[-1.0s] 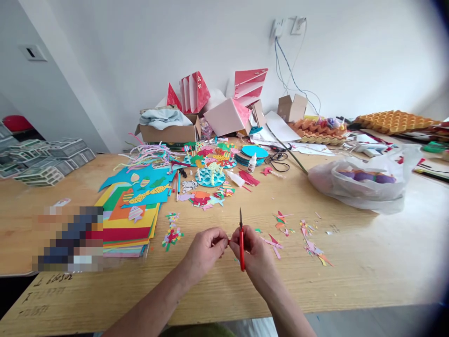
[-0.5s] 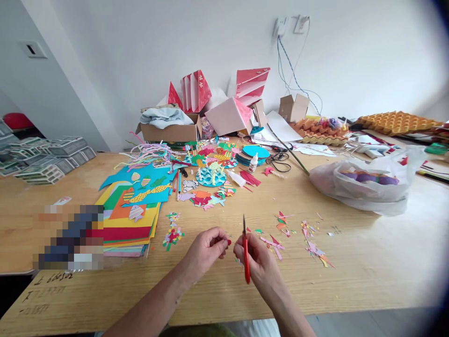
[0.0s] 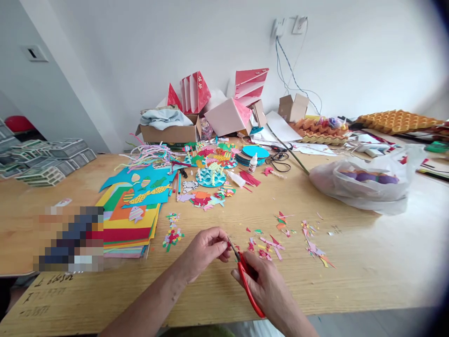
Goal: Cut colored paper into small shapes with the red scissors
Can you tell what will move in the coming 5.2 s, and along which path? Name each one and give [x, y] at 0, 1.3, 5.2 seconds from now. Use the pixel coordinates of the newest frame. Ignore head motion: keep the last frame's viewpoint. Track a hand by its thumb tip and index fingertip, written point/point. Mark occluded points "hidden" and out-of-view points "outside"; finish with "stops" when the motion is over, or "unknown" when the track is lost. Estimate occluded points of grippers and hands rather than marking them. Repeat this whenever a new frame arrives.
red-handled scissors: [244, 277] [248, 282] [393, 247]
small red paper piece: [229, 246] [190, 247] [190, 247]
white plastic bag: [363, 183] [363, 183] [326, 176]
left hand: [231, 245]/[231, 248] [224, 262]/[247, 255] [318, 163]/[312, 164]
right hand: [233, 268]/[248, 278] [253, 269]/[256, 273] [315, 186]/[311, 182]

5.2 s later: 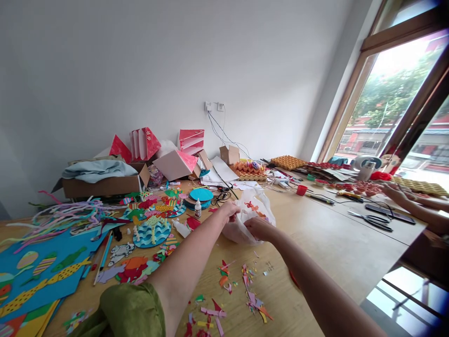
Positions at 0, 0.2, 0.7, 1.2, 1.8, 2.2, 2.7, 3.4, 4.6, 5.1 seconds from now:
pile of colored paper scraps: [224, 300] [224, 300] [224, 300] [224, 300] [224, 300] [206, 313] [201, 330] [221, 317] [217, 312] [223, 307]
right hand: [243, 226]/[241, 222] [245, 228]/[242, 222] [266, 206]/[270, 198] [271, 216]/[271, 214] [266, 249]/[263, 254] [232, 274]/[229, 261] [207, 270]/[206, 255] [178, 328]/[181, 297] outside outside/[163, 332]

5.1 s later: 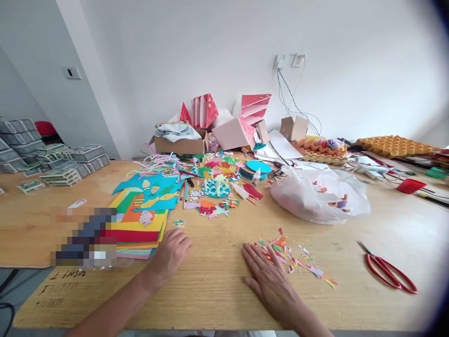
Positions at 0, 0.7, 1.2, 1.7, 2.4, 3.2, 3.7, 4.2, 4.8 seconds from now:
pile of colored paper scraps: [288, 256] [297, 258] [294, 258] [286, 264] [285, 264] [279, 268] [281, 274] stops
left hand: [190, 244]/[189, 251] [214, 255]/[217, 265] [229, 248]/[229, 258] [226, 258]/[231, 266] [230, 278]/[235, 286] unknown
right hand: [241, 280]/[237, 250] [252, 262]/[246, 242] [269, 256]/[264, 240] [295, 248]/[290, 241] [306, 260]/[297, 246] [267, 225]/[254, 229] [292, 240]/[278, 246] [314, 259]/[298, 266] [336, 272]/[303, 269]

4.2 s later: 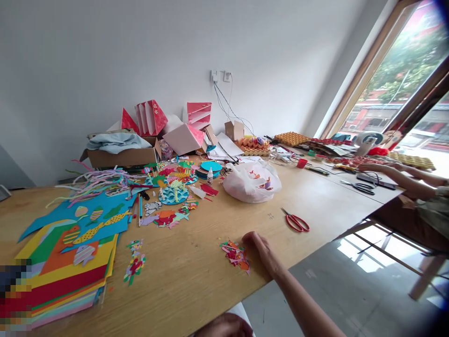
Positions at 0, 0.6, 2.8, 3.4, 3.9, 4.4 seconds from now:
pile of colored paper scraps: [236, 256] [236, 255] [237, 269] [239, 272] [240, 272] [239, 278]
left hand: [245, 319]/[249, 332] [254, 291]/[262, 291] unknown
right hand: [255, 232]/[247, 242] [268, 236]/[250, 243] [213, 239]/[213, 258] [238, 240]/[232, 254] [257, 253]/[244, 255] [258, 262]/[246, 267]

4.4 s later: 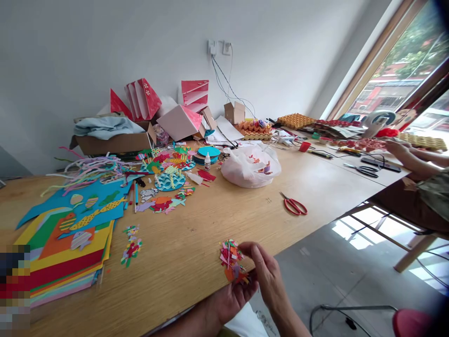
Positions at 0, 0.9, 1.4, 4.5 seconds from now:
pile of colored paper scraps: [232, 260] [235, 271] [235, 273] [257, 161]
left hand: [240, 268]/[243, 269] [235, 269]/[247, 268] [234, 269]/[246, 264] [252, 148]/[248, 145]
right hand: [251, 246]/[240, 249] [232, 232]/[227, 244] [217, 240]/[214, 252] unknown

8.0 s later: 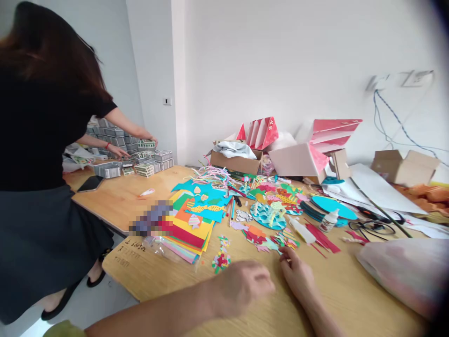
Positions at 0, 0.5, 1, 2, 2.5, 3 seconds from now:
left hand: [253, 272]/[263, 275] [238, 237]/[250, 240] [243, 306]/[249, 292] [248, 289]/[235, 294] unknown
right hand: [285, 260]/[278, 253] [283, 259]/[276, 255] [268, 265]/[259, 264] [235, 212]/[235, 209] [228, 208]/[230, 206] [249, 223]/[249, 230]

